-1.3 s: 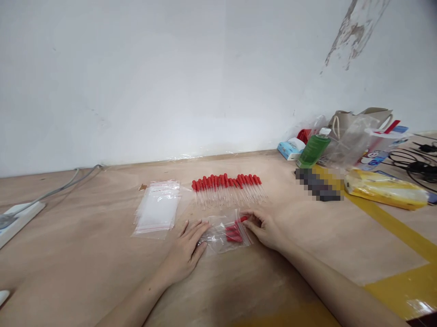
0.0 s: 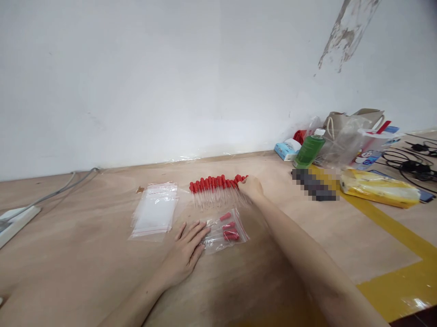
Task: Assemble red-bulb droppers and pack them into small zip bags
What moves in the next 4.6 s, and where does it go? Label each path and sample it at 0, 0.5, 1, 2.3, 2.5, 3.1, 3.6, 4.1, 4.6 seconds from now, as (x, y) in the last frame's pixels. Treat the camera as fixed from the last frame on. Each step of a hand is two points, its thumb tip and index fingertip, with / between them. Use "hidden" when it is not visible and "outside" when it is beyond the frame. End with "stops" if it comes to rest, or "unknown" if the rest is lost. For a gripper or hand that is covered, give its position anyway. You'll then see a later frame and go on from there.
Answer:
small clear zip bag: (223, 231) (223, 231) (223, 231) (225, 233) (229, 229) (253, 199) (265, 183) hidden hidden
small clear zip bag: hidden hidden hidden hidden hidden (156, 206) (156, 205) (185, 214) (218, 237)
red-bulb dropper: (244, 186) (262, 201) (241, 213) hidden hidden hidden hidden hidden hidden
left hand: (202, 245)/(212, 229) (203, 245)/(212, 231) (202, 246)/(213, 230) (203, 247)/(215, 233) (198, 241)/(203, 222) (166, 220)/(164, 211) (162, 221)/(164, 214) (185, 238)/(195, 224) (202, 252)/(210, 238)
right hand: (240, 183)/(240, 187) (260, 197)/(270, 186) (248, 208)/(246, 205) (232, 223)/(237, 226) (242, 214)/(248, 219) unknown

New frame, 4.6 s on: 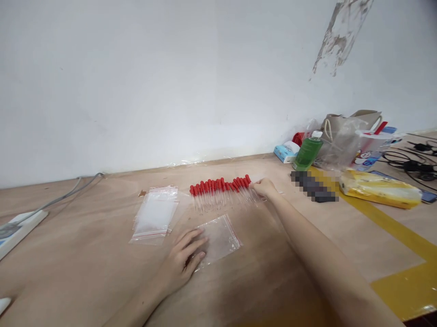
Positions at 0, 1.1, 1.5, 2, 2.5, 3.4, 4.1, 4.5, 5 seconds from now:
red-bulb dropper: (257, 189) (241, 229) (235, 236) (223, 245) stops
red-bulb dropper: hidden hidden hidden hidden (253, 190) (252, 214) (258, 215) (259, 214) (234, 237)
left hand: (202, 254)/(210, 240) (215, 260)/(221, 233) (215, 251)/(223, 238) (212, 248)/(220, 235) (210, 251)/(218, 242) (211, 250)/(219, 240) (211, 250)/(219, 239) (212, 251)/(219, 240) (212, 250)/(218, 232)
right hand: (249, 185)/(253, 190) (252, 225)/(255, 223) (248, 237)/(252, 236) (241, 242)/(240, 243) (250, 190)/(252, 185) (255, 210)/(262, 203) (261, 210)/(265, 203) (261, 209)/(267, 203) (244, 236)/(240, 233)

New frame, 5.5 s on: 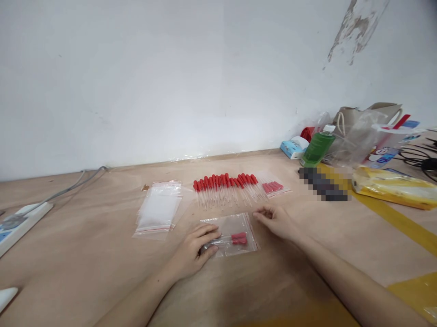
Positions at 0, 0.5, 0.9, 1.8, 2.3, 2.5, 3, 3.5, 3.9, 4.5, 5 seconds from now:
red-bulb dropper: hidden (255, 186) (257, 188) (236, 227) (231, 229) (231, 229) (231, 229) (231, 229) hidden hidden hidden
red-bulb dropper: hidden hidden hidden hidden hidden (261, 186) (263, 188) (257, 212) (235, 225) (227, 224) (227, 224)
left hand: (216, 247)/(224, 235) (216, 247)/(224, 234) (216, 247)/(224, 234) (217, 249)/(223, 227) (217, 248)/(224, 230) (217, 248)/(225, 231) (217, 248)/(225, 231) (217, 249)/(224, 227) (217, 249)/(223, 226) (217, 249)/(223, 234) (216, 249)/(223, 231)
right hand: (255, 213)/(253, 214) (247, 187)/(250, 185) (255, 187)/(255, 178) (251, 224)/(248, 223) (263, 193)/(262, 190) (257, 187)/(259, 183) (257, 188)/(266, 173) (262, 207)/(265, 203) (246, 222)/(241, 221) (258, 187)/(258, 181) (262, 185)/(267, 173)

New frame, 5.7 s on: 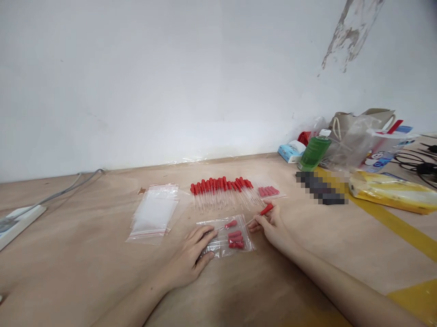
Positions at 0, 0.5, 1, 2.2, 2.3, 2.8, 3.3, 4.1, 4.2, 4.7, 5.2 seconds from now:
small clear zip bag: (225, 236) (224, 235) (224, 235) (266, 186) (265, 186) hidden hidden (266, 187) stops
small clear zip bag: hidden hidden hidden hidden (154, 210) (155, 208) (155, 210) (221, 244) (231, 255) (230, 269) (217, 241)
red-bulb dropper: (258, 216) (239, 225) (225, 230) hidden hidden hidden hidden hidden hidden hidden hidden
red-bulb dropper: hidden hidden hidden hidden hidden (253, 191) (253, 185) (268, 209) (271, 206) (269, 208) (261, 210)
left hand: (211, 253)/(220, 233) (211, 253)/(219, 231) (210, 253)/(218, 230) (196, 229)/(193, 220) (191, 224)/(185, 215) (167, 221)/(162, 208) (162, 218)/(165, 216) (202, 252)/(213, 245) (201, 252)/(219, 252) (218, 257)/(214, 269) (207, 251)/(224, 245)
right hand: (255, 213)/(263, 203) (249, 224)/(246, 219) (244, 222)/(240, 220) (273, 187)/(282, 185) (275, 186)/(284, 181) (253, 190)/(257, 189) (250, 182)/(254, 188) (262, 208)/(269, 196) (267, 207)/(275, 199) (274, 200)/(275, 196) (270, 203)/(270, 198)

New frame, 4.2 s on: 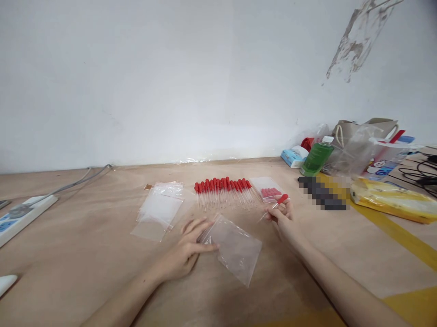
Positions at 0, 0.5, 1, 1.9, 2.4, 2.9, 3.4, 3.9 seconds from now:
small clear zip bag: (233, 249) (232, 262) (220, 236) (224, 237) (226, 241) (227, 234) stops
red-bulb dropper: (273, 207) (271, 209) (263, 210) (238, 232) (225, 245) (226, 237) stops
red-bulb dropper: hidden hidden hidden hidden hidden hidden (254, 191) (262, 205)
left hand: (204, 246)/(221, 247) (220, 251)/(216, 263) (210, 245)/(226, 241) (219, 248)/(228, 228) (220, 252)/(226, 231) (211, 244)/(220, 236) (212, 246)/(219, 236) (213, 249)/(219, 235)
right hand: (268, 207)/(276, 200) (276, 200)/(277, 197) (272, 204)/(272, 200) (246, 230)/(248, 227) (236, 247)/(236, 243) (253, 207)/(250, 208) (252, 189)/(254, 186) (259, 201)/(269, 188)

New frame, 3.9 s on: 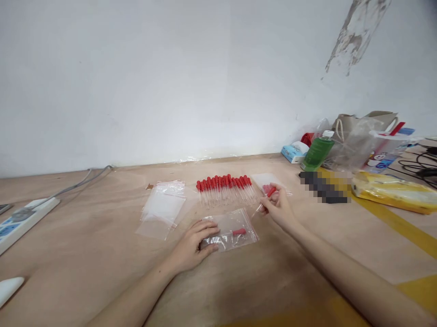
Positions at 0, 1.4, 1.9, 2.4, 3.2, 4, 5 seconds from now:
red-bulb dropper: (265, 201) (231, 230) hidden hidden hidden hidden hidden
red-bulb dropper: hidden hidden (255, 187) (263, 188) (268, 207) (230, 226) (226, 222)
right hand: (262, 198)/(271, 184) (258, 192)/(255, 190) (252, 186)/(253, 185) (260, 184)/(259, 187) (265, 202)/(274, 194) (246, 220)/(238, 216) (250, 183)/(248, 182)

